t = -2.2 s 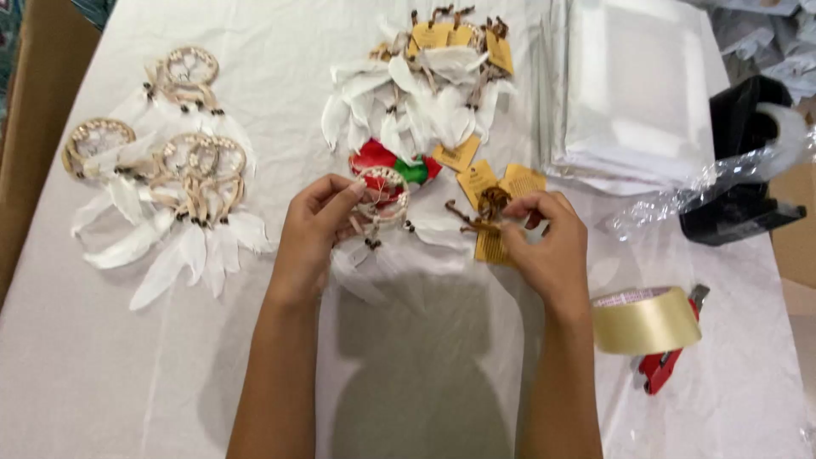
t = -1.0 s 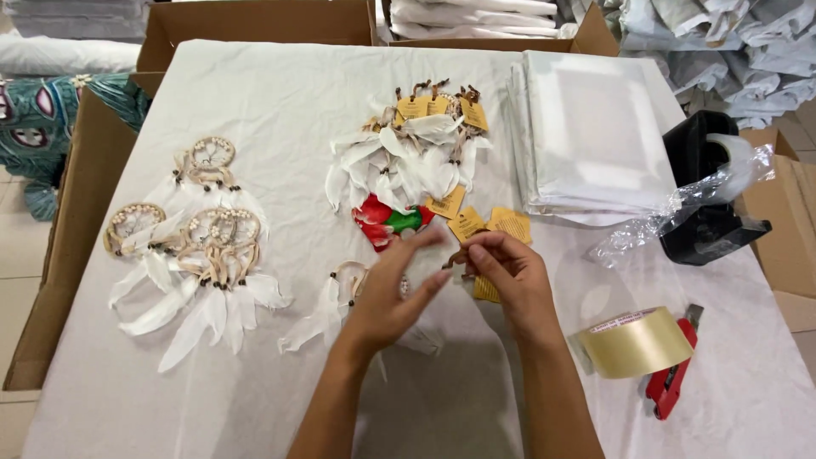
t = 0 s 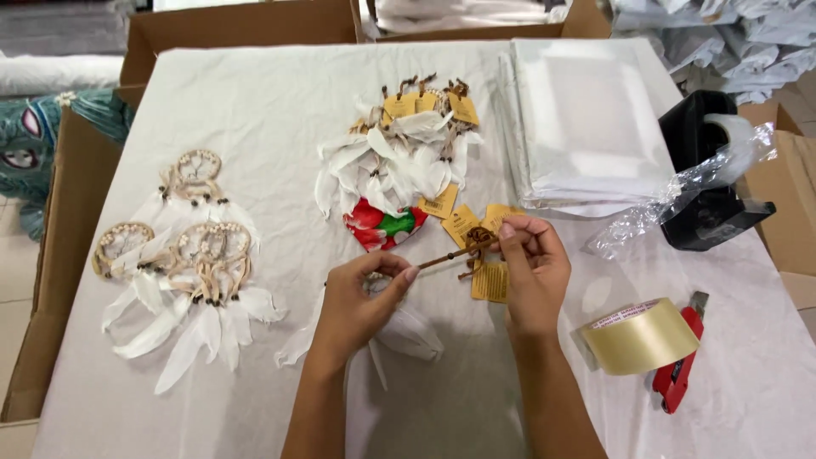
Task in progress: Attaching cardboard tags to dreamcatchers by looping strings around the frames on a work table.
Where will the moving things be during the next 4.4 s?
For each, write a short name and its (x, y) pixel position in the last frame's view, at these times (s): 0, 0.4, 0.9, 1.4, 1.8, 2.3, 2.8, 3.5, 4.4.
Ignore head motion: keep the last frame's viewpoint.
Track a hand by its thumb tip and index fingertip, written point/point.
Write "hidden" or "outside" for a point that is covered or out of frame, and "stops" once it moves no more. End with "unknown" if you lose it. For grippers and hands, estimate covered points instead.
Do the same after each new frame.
white-feathered dreamcatcher: (389, 319) (389, 319) (389, 319) (389, 319) (389, 319) (383, 315) (391, 310) (405, 290) (421, 325)
yellow cardboard tag: (488, 282) (488, 282) (488, 282) (488, 282) (488, 282) (493, 282) (480, 274) hidden (431, 283)
brown beaded string: (446, 258) (460, 277) (453, 264) (474, 253) (522, 267) hidden hidden (443, 263) hidden
left hand: (417, 273)/(412, 271) (439, 305)/(435, 302) (432, 293)/(427, 286) (411, 274)/(419, 257) (347, 254)/(351, 241) (387, 294)/(370, 265) (405, 287)/(396, 261) (408, 259)/(401, 245) (428, 269)/(426, 258)
right hand: (503, 227)/(506, 222) (508, 223)/(513, 218) (500, 227)/(496, 218) (490, 237)/(492, 221) (528, 241)/(517, 225) (495, 300)/(522, 284) (497, 271)/(500, 242) (464, 262)/(457, 255) (442, 275)/(445, 259)

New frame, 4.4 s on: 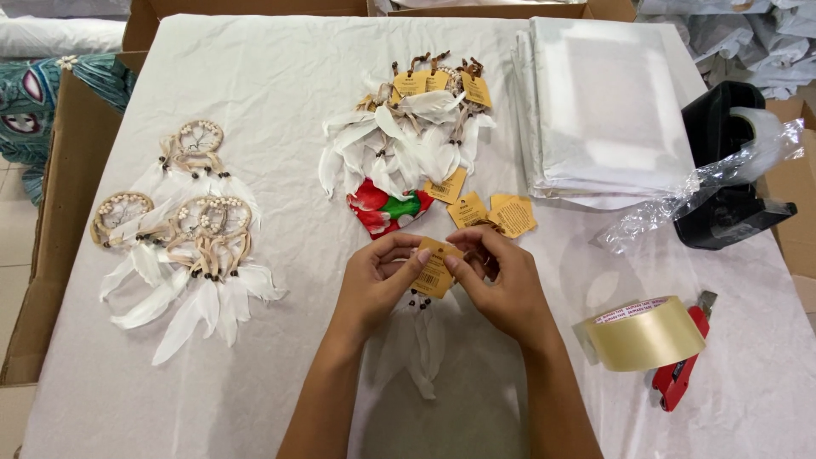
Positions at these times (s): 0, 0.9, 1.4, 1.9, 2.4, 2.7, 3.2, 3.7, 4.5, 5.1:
white-feathered dreamcatcher: (422, 310) (411, 302) (416, 299) (422, 297) (427, 299) (428, 294) (427, 294) (415, 282) (403, 277) (402, 276)
yellow cardboard tag: (435, 268) (425, 255) (429, 258) (435, 257) (431, 264) (433, 262) (426, 256) (416, 248) (388, 249) (388, 245)
brown beaded string: hidden (456, 247) hidden hidden hidden hidden hidden (445, 250) (439, 267) (426, 258)
left hand: (432, 254)/(430, 242) (425, 243)/(423, 231) (432, 243)/(427, 230) (441, 249)/(436, 233) (438, 254)/(435, 237) (440, 257)/(432, 238) (431, 244)/(423, 230) (404, 241)/(414, 227) (389, 228)/(391, 230) (386, 226)/(389, 225)
right hand: (446, 260)/(450, 244) (456, 239)/(456, 228) (444, 242)/(451, 239) (455, 240)/(454, 244) (445, 244)/(445, 249) (449, 237)/(455, 240) (439, 240)/(440, 240) (444, 245)/(447, 230) (433, 284)/(442, 270) (451, 250)/(437, 241)

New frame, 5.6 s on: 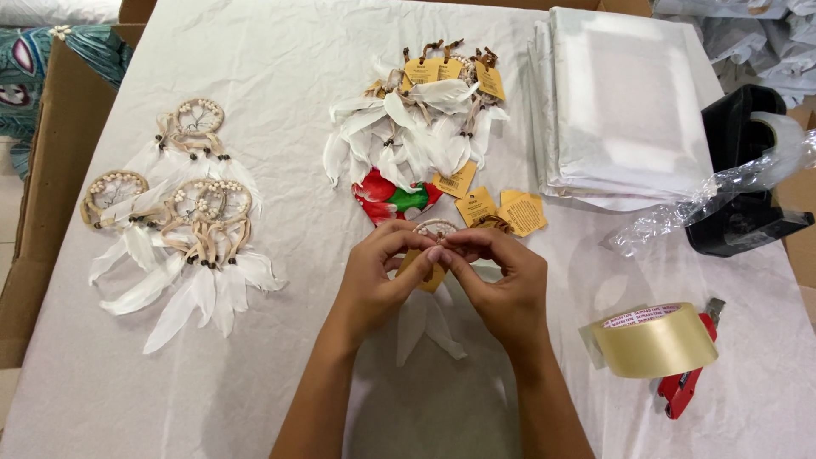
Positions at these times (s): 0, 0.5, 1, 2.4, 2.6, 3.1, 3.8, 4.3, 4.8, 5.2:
white-feathered dreamcatcher: (426, 291) (437, 278) (441, 278) (431, 273) (433, 278) (433, 284) (432, 287) (437, 284) (432, 287) (429, 290)
yellow cardboard tag: (422, 269) (425, 274) (428, 277) (408, 255) (414, 253) (424, 252) stops
brown beaded string: (442, 242) (457, 247) (471, 245) (481, 250) (478, 258) (478, 254) (478, 253) (470, 243) (465, 249) (453, 246)
left hand: (435, 252)/(437, 247) (442, 262)/(438, 258) (443, 262)/(438, 260) (423, 249)/(415, 224) (428, 247)/(416, 212) (440, 249)/(425, 223) stops
right hand: (440, 252)/(448, 236) (471, 233)/(483, 226) (505, 222)/(520, 219) (468, 240)/(461, 241) (463, 242)/(451, 246) (454, 240)/(449, 236) (449, 243)/(449, 238) (478, 235)/(479, 228) (479, 239)/(478, 242) (438, 254)/(436, 239)

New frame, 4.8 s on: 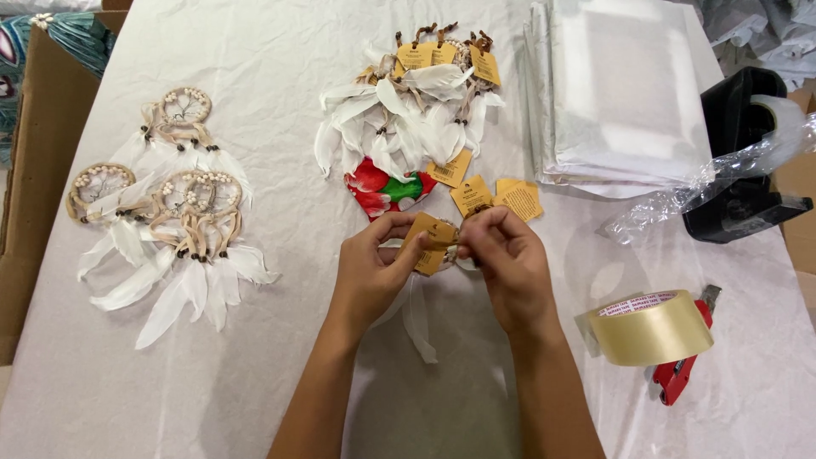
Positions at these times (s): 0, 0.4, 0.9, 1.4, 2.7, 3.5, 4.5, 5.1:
brown beaded string: (460, 238) (448, 235) (462, 234) (465, 234) (444, 226) (454, 231) stops
left hand: (430, 236)/(425, 218) (430, 234)/(423, 217) (431, 234)/(426, 216) (431, 233)/(426, 217) (438, 241)/(436, 222) (432, 237)/(428, 229) (438, 238)/(435, 230) (444, 240)/(445, 236)
right hand: (474, 229)/(474, 231) (433, 244)/(430, 229) (449, 230)/(450, 224) (450, 225)/(456, 220) (445, 238)/(450, 216) (439, 237)/(453, 209) (444, 231)/(449, 233) (443, 239)/(442, 226)

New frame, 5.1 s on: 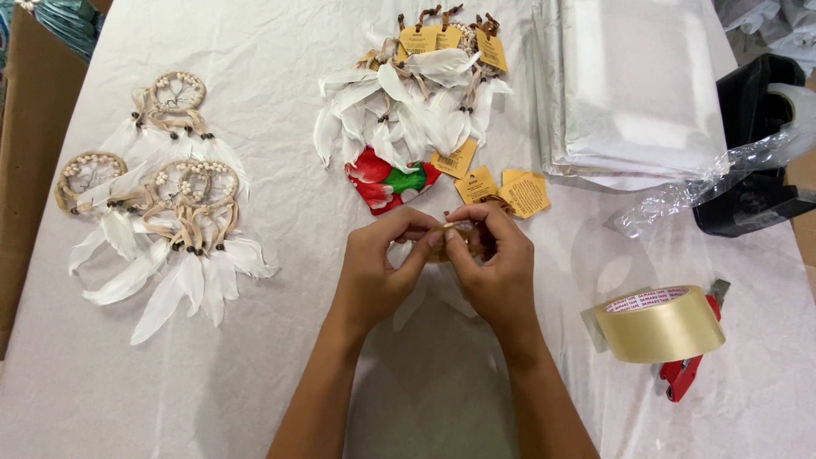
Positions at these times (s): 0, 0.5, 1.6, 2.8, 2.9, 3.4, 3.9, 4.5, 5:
white-feathered dreamcatcher: (433, 278) (425, 279) (425, 277) (412, 276) (409, 277) (410, 257) (406, 277) (407, 271) (410, 271)
yellow cardboard tag: (439, 244) (439, 258) (431, 253) hidden hidden (419, 239) (421, 235) (423, 231) (423, 227)
brown beaded string: (459, 229) (439, 229) (431, 225) (418, 233) (416, 233) (411, 223) (415, 238) (424, 225) (428, 220)
left hand: (447, 232)/(448, 229) (433, 243)/(436, 231) (435, 246)/(431, 239) (406, 234)/(417, 239) (400, 232)/(413, 237) (386, 230)/(407, 234) (406, 224)/(401, 229) (410, 219)/(401, 212) (413, 221)/(404, 207)
right hand: (446, 232)/(445, 218) (440, 235)/(440, 214) (428, 239)/(431, 213) (432, 238)/(423, 229) (428, 244)/(420, 233) (432, 240)/(423, 229) (426, 240)/(420, 230) (439, 232)/(441, 216) (438, 230)/(445, 216)

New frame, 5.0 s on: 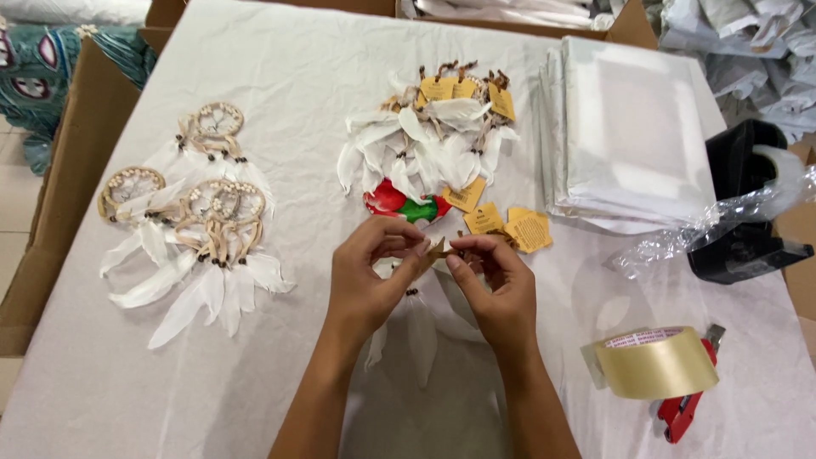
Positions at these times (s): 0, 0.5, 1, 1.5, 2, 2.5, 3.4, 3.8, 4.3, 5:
white-feathered dreamcatcher: (421, 293) (422, 294) (426, 296) (428, 299) (424, 303) (425, 300) (427, 298) (420, 296) (424, 297) (417, 312)
yellow cardboard tag: (435, 252) (430, 256) (433, 259) (436, 275) (429, 282) (423, 285) hidden hidden hidden (439, 303)
brown beaded string: (440, 246) (432, 241) (435, 240) (441, 240) (433, 246) (433, 249) (436, 259) (428, 252) (433, 255) (444, 263)
left hand: (427, 246)/(420, 232) (426, 244)/(418, 221) (435, 249)/(428, 218) (440, 256)/(426, 213) (442, 258)/(419, 218) (438, 268)/(422, 234) (433, 264)/(420, 240) (428, 257)/(413, 237) (425, 261)/(424, 241) (441, 277)/(436, 267)
right hand: (449, 257)/(455, 244) (447, 257)/(448, 245) (448, 251)/(466, 230) (448, 252)/(456, 240) (447, 258)/(446, 244) (437, 268)/(434, 252) (444, 268)/(440, 257) (439, 271)/(435, 261) (442, 265)/(439, 254) (437, 275)/(452, 262)

